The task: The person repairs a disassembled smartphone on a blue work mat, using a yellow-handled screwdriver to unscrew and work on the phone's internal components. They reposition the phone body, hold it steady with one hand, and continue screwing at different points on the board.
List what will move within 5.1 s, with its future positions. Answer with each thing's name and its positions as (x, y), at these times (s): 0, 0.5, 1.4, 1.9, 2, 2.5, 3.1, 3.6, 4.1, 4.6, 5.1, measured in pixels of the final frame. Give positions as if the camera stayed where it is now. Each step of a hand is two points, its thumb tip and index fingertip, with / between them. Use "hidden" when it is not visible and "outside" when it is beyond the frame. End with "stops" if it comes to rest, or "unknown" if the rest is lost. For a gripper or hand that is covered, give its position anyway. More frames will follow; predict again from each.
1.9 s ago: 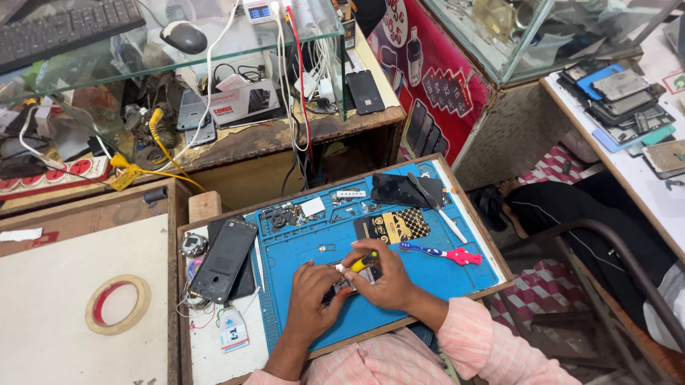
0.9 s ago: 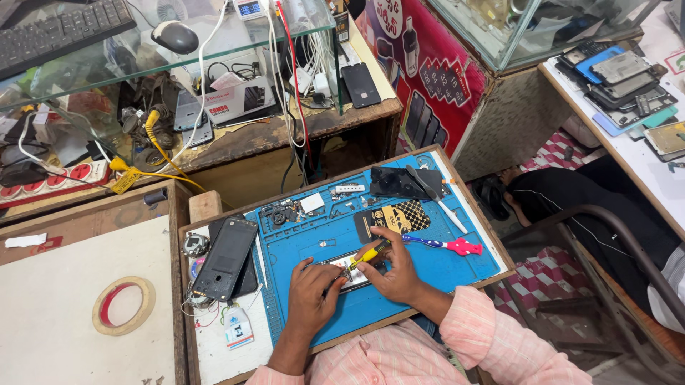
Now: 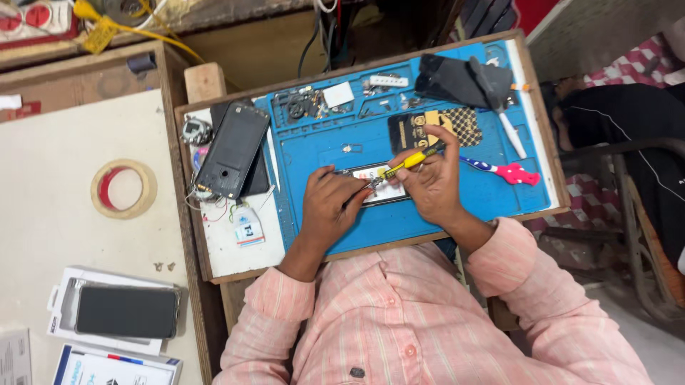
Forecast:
yellow-handled screwdriver: (413, 159) (417, 160) (415, 162) (414, 161) (414, 160) (411, 159) (412, 160) (408, 175) stops
right hand: (398, 169)/(426, 125) (401, 169)/(426, 130) (401, 173)/(427, 145) (401, 172)/(426, 143) (401, 170)/(424, 138) (399, 167)/(417, 135) (399, 168)/(421, 136) (394, 183)/(422, 162) (389, 187)/(415, 170) (392, 185)/(418, 166) (391, 183)/(418, 164)

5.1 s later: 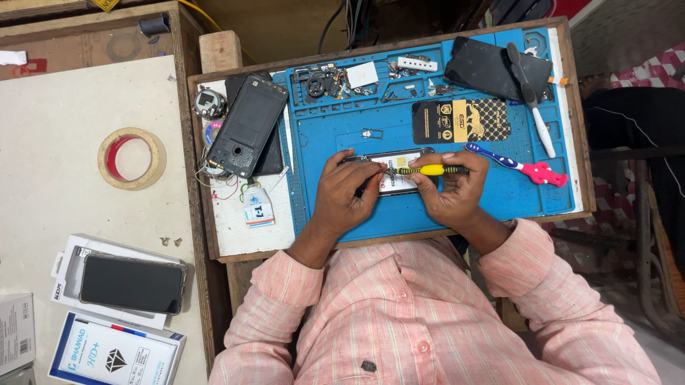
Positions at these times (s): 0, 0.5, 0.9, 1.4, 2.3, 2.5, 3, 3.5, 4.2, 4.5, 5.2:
yellow-handled screwdriver: (430, 169) (430, 173) (431, 170) (430, 171) (421, 164) (424, 163) (421, 164) (423, 165) (460, 146) (480, 138) (462, 154)
left hand: (381, 175)/(382, 169) (379, 176)/(381, 168) (382, 177)/(384, 170) (380, 178)/(382, 170) (377, 172)/(376, 166) (378, 173)/(378, 167) (377, 172)/(377, 168) (357, 165)/(360, 167) (381, 145)/(381, 140) (396, 152)/(397, 146) (399, 160)/(400, 154)
right hand: (415, 177)/(447, 159) (416, 179)/(446, 164) (417, 178)/(447, 159) (415, 176)/(446, 158) (406, 168)/(431, 146) (406, 167)/(431, 144) (406, 167)/(429, 144) (405, 169)/(430, 147) (442, 146)/(477, 128) (460, 138)/(507, 107) (444, 156)/(484, 126)

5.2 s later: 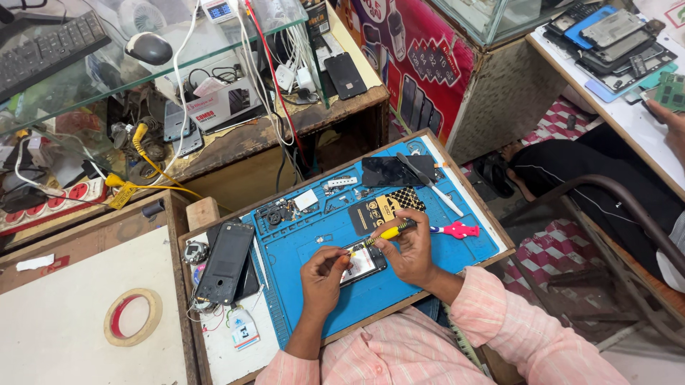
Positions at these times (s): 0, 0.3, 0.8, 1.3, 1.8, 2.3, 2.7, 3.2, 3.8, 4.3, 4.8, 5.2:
left hand: (349, 254)/(349, 249) (349, 253)/(349, 248) (348, 254)/(349, 249) (349, 257)/(349, 251) (354, 258)/(354, 253) (357, 258)/(353, 252) (357, 258)/(354, 253) (357, 258)/(356, 255) (359, 266)/(354, 257) (359, 268)/(356, 262) (358, 269)/(355, 264) (355, 261)/(354, 256)
right hand: (378, 239)/(395, 208) (378, 238)/(396, 208) (379, 240)/(396, 211) (378, 239)/(396, 209) (377, 239)/(400, 206) (380, 236)/(406, 208) (379, 241)/(408, 211) (375, 244)/(401, 209) (373, 251)/(410, 208) (380, 256)/(421, 215) (376, 263)/(413, 222) (367, 254)/(402, 217)

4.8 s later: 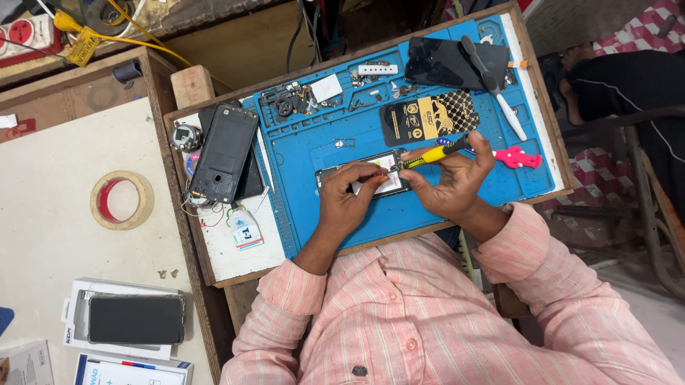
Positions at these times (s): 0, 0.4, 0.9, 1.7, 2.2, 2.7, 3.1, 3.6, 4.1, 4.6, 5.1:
yellow-handled screwdriver: (432, 155) (424, 149) (420, 146) (422, 148) (421, 147) (416, 145) (414, 146) (414, 145) (446, 129) (447, 124) (430, 131)
left hand: (381, 177)/(379, 171) (380, 168)/(379, 162) (381, 168)/(380, 160) (381, 170)/(381, 164) (381, 171)/(382, 164) (382, 169)/(381, 164) (382, 169)/(381, 164) (381, 168)/(381, 164) (387, 178)/(380, 153) (371, 186)/(357, 154) (349, 217)/(325, 167)
right hand: (406, 175)/(470, 134) (397, 163)/(460, 125) (395, 162)/(453, 121) (393, 164)/(452, 125) (393, 165)/(450, 123) (391, 164)/(444, 124) (391, 164)/(444, 123) (389, 165)/(443, 122) (418, 148)/(484, 103) (425, 141)/(481, 98) (413, 150)/(450, 108)

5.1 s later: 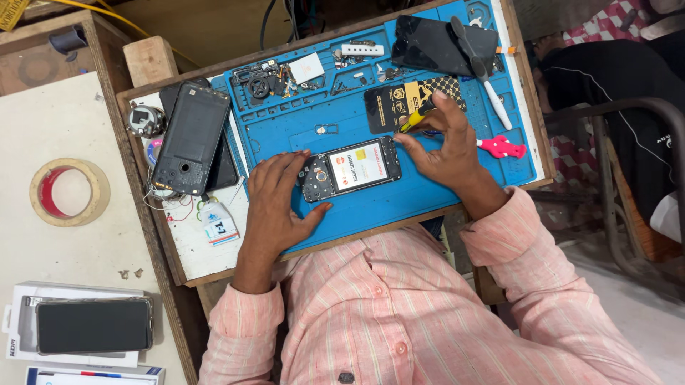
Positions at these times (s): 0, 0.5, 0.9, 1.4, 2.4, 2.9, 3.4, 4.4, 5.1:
yellow-handled screwdriver: (415, 118) (414, 113) (409, 117) (408, 117) (403, 116) (394, 119) (394, 119) (398, 120) (399, 121)
opened smartphone with white battery: (350, 169) (349, 169) (350, 169) (351, 168) (351, 169) (351, 169) (364, 165) stops
left hand: (330, 207)/(304, 154) (327, 204)/(306, 159) (326, 203)/(307, 159) (326, 202)/(306, 156) (327, 203)/(306, 156) (334, 206)/(313, 154) (380, 191)/(376, 140) stops
right hand: (397, 137)/(438, 93) (395, 132)/(439, 89) (393, 133)/(434, 90) (391, 134)/(430, 96) (386, 132)/(417, 92) (383, 129)/(402, 99) (384, 129)/(404, 103) (381, 145)/(418, 109) (373, 132)/(411, 105)

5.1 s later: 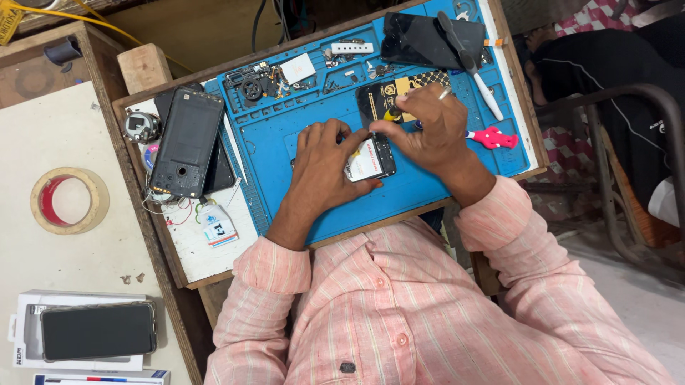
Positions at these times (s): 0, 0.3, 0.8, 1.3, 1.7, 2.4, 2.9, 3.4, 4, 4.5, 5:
yellow-handled screwdriver: (390, 114) (387, 114) (475, 74) (455, 80) (484, 60) (499, 32) (508, 15) (536, 26) (561, 23) (564, 23) (517, 33)
opened smartphone with white battery: (358, 161) (357, 163) (352, 163) (345, 165) stops
black phone screens with white-handled mini fan: (433, 42) (433, 42) (433, 42) (433, 42) (433, 42) (431, 39) (450, 11) (480, 17) (507, 9) (503, 4) (462, 22)
left hand: (377, 188)/(369, 134) (377, 188)/(368, 133) (374, 199)/(364, 147) (323, 205)/(298, 167) (322, 202)/(298, 160) (321, 204)/(298, 164) stops
right hand: (366, 126)/(400, 97) (369, 132)/(398, 100) (465, 79)/(512, 60) (444, 85)/(486, 67) (475, 64)/(520, 47) (447, 82)/(460, 13) (461, 50)/(472, 10) (487, 48)/(498, 15) (513, 37)/(516, 11) (510, 42)/(514, 20) (468, 64)/(499, 29)

